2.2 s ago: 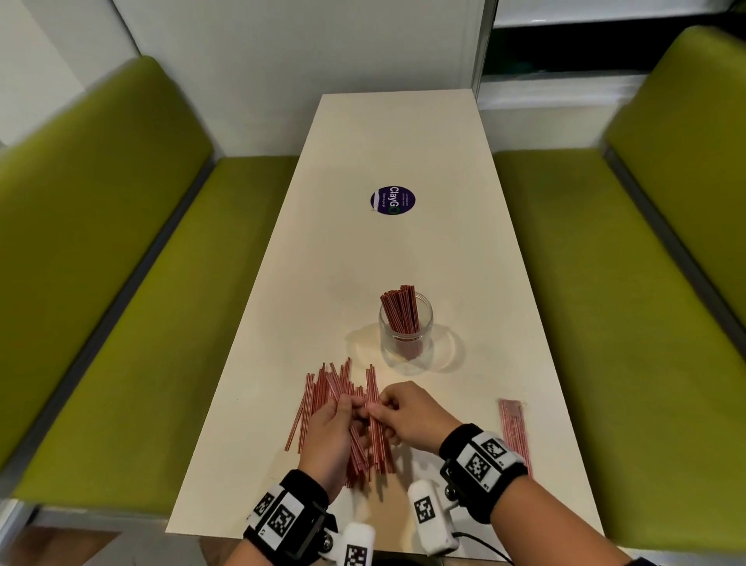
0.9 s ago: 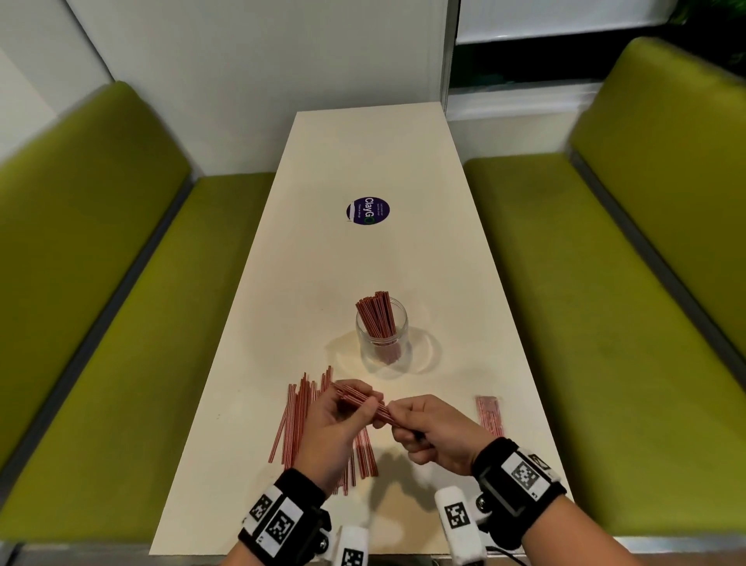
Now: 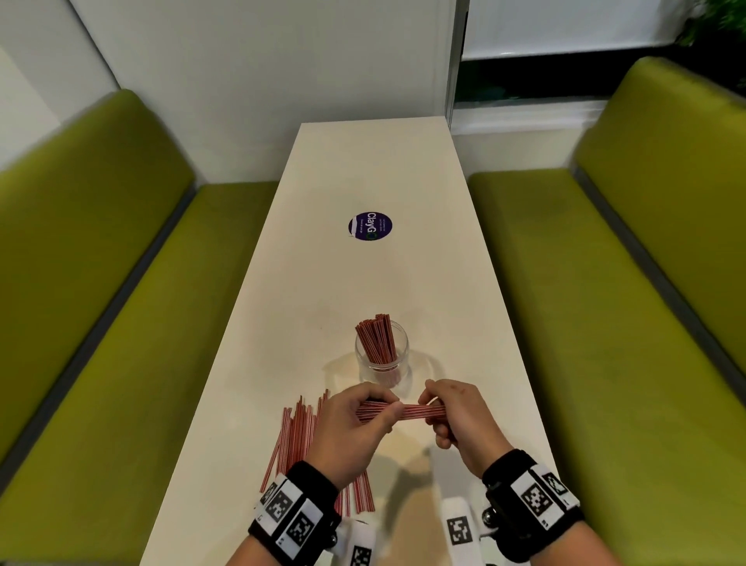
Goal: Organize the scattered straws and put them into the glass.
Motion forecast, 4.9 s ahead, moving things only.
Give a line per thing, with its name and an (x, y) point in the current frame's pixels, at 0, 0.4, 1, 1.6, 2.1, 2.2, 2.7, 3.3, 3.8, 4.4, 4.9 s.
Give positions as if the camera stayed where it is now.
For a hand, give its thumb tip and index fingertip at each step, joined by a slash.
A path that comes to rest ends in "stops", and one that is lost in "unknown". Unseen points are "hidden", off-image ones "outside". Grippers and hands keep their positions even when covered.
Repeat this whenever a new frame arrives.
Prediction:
bunch of red straws: (402, 411) (387, 376) (414, 333) (391, 342) (392, 339) (394, 339) hidden hidden hidden hidden hidden
bunch of red straws: hidden hidden hidden hidden hidden hidden hidden hidden (331, 469) (344, 461) (344, 434)
left hand: (402, 407)/(401, 409) (380, 372)/(383, 373) (353, 355)/(359, 357) (379, 364)/(355, 339) (383, 356)/(360, 324) (383, 357)/(359, 324) (381, 358)/(354, 319) (343, 373)/(344, 356) (319, 458)/(322, 449) (324, 432)/(328, 440) (337, 397)/(362, 404)
right hand: (425, 386)/(421, 405) (409, 357)/(406, 366) (423, 316)/(417, 339) (383, 325)/(398, 319) (391, 326)/(395, 313) (389, 319)/(393, 321) (394, 323)/(401, 297) (383, 359)/(385, 361) (336, 455)/(347, 444) (341, 438)/(354, 450) (342, 427)/(326, 437)

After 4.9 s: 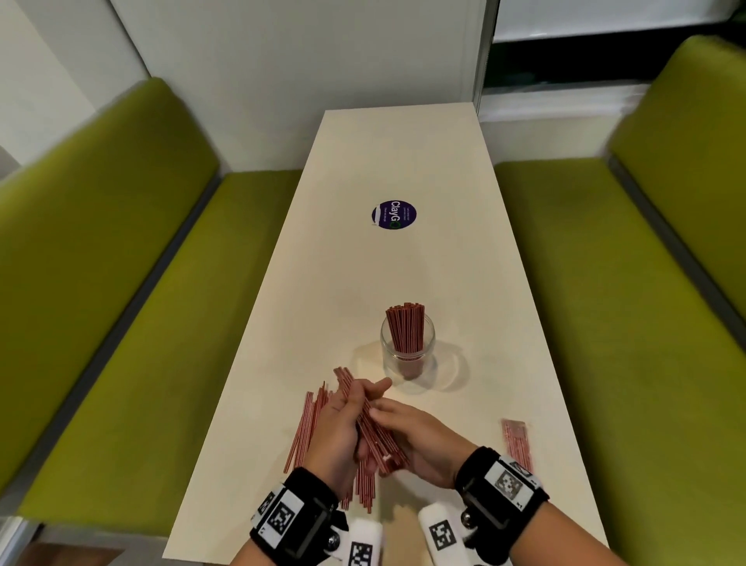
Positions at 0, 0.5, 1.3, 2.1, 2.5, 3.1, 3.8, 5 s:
bunch of red straws: (368, 420) (374, 412) (359, 457) (379, 449) (381, 451) (380, 423) (376, 420) (347, 419)
left hand: (363, 383)/(386, 391) (383, 402)/(399, 398) (363, 439)/(375, 455) (310, 440)/(321, 456) (338, 443)/(345, 463) (374, 424)/(393, 432) (372, 416)/(391, 422) (354, 421)/(366, 418)
right hand: (366, 413)/(350, 421) (388, 412)/(387, 423) (364, 426)/(383, 422) (387, 450)/(384, 451) (377, 444)/(391, 456) (377, 422)/(385, 441) (377, 424)/(381, 450) (398, 497)/(414, 492)

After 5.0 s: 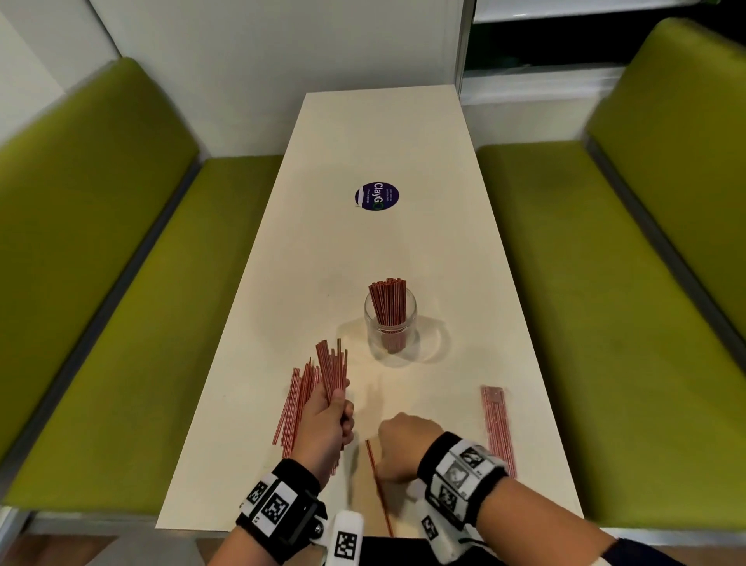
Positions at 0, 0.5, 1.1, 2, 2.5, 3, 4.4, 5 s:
bunch of red straws: (333, 391) (336, 399) (382, 402) (436, 320) (412, 331) (397, 337) hidden hidden
left hand: (340, 392)/(351, 388) (340, 404)/(349, 405) (386, 401)/(401, 413) (387, 315)/(421, 317) (426, 312)/(425, 318) (404, 323)/(402, 327) (367, 292)/(361, 272) (308, 421)/(308, 406)
right hand: (383, 460)/(398, 455) (372, 446)/(380, 445) (391, 384)/(399, 400) (410, 293)/(408, 338) (412, 348)/(401, 348) (383, 354)/(389, 350) (419, 365)/(423, 375) (321, 405)/(329, 408)

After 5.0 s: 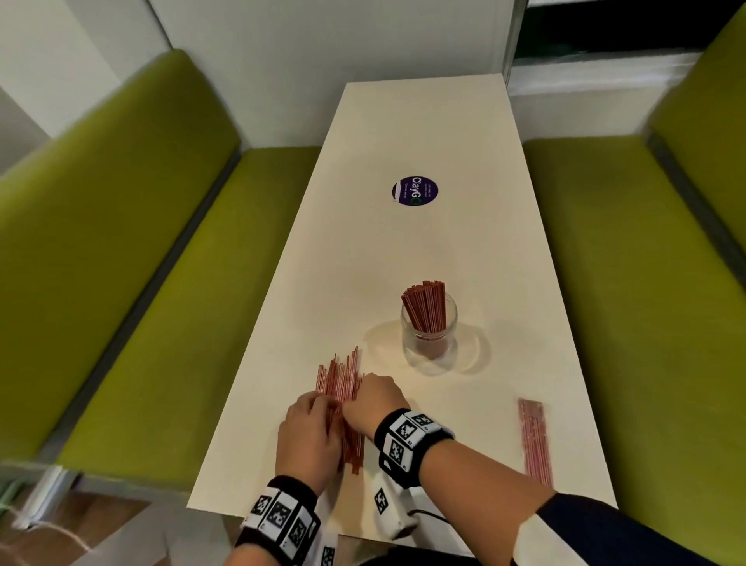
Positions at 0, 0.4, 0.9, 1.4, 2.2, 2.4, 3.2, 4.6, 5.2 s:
bunch of red straws: (353, 414) (364, 408) (401, 426) (411, 421) (433, 385) (431, 376) (426, 304) hidden hidden
left hand: (336, 418)/(336, 403) (332, 411)/(332, 399) (392, 388)/(412, 398) (428, 374)/(433, 381) (427, 360)/(441, 356) (427, 373)/(439, 367) (422, 303)/(427, 286) (320, 405)/(319, 401) (338, 416)/(336, 407)
right hand: (349, 404)/(357, 407) (364, 396)/(366, 410) (390, 421)/(386, 434) (391, 428)/(415, 445) (413, 376)/(416, 408) (417, 388)/(441, 406) (453, 384)/(463, 380) (367, 403)/(368, 420) (357, 402)/(360, 404)

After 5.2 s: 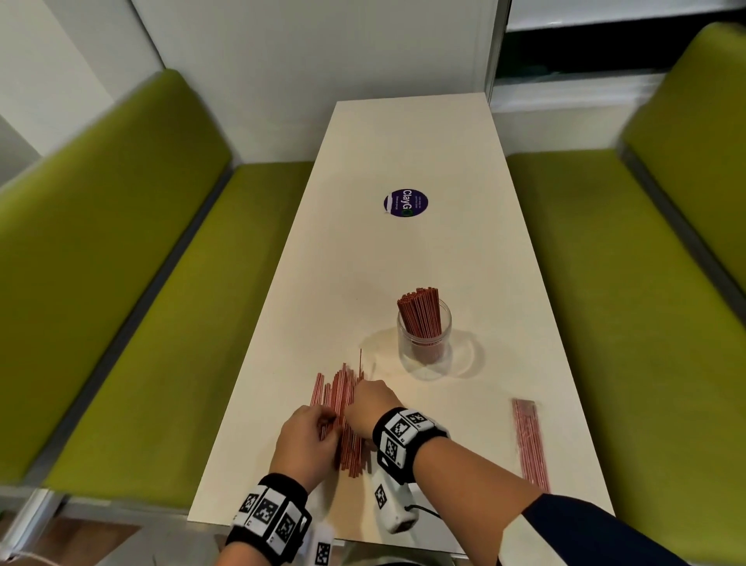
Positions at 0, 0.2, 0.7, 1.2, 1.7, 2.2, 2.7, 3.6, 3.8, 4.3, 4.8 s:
bunch of red straws: (357, 420) (367, 412) (380, 418) (406, 385) (422, 380) (420, 387) (425, 390) (435, 332) (441, 319) (448, 293) hidden
left hand: (338, 422)/(336, 412) (330, 408)/(332, 407) (376, 379)/(399, 391) (416, 376)/(428, 385) (440, 354)/(443, 358) (408, 376)/(409, 383) (409, 379)/(411, 383) (410, 346)/(416, 342) (417, 331)/(422, 330) (407, 314)/(390, 308) (428, 329)/(385, 296)
right hand: (357, 407)/(359, 409) (358, 404)/(366, 416) (366, 403)/(352, 407) (397, 407)/(393, 408) (407, 389)/(395, 396) (430, 387)/(430, 380) (436, 342)/(428, 372) (436, 325)/(438, 313) (440, 307)/(440, 304) (449, 276)/(451, 294) (433, 306)/(441, 285)

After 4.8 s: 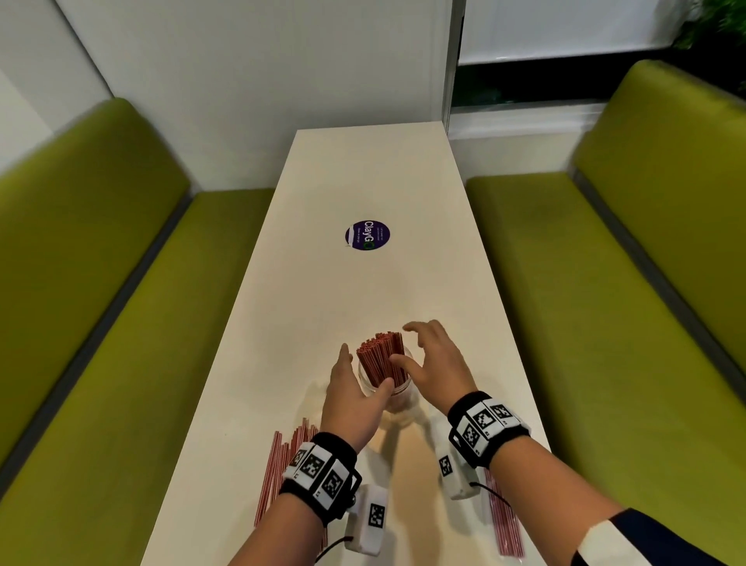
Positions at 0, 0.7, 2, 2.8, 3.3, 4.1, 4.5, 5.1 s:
bunch of red straws: hidden hidden (303, 481) (303, 482) (336, 434) (345, 447) (339, 467) (363, 441)
left hand: (389, 379)/(344, 344) (387, 356)/(380, 317) (274, 466)/(270, 462) (304, 443)/(322, 446) (298, 438)/(312, 442) (324, 432)/(325, 430) (312, 412)/(319, 412) (310, 437)/(357, 444)
right hand: (394, 354)/(402, 330) (401, 357)/(410, 319) (308, 480)/(307, 483) (290, 469)/(277, 475) (315, 439)/(331, 479) (315, 464)/(327, 477) (318, 470)/(359, 495) (355, 394)/(361, 441)

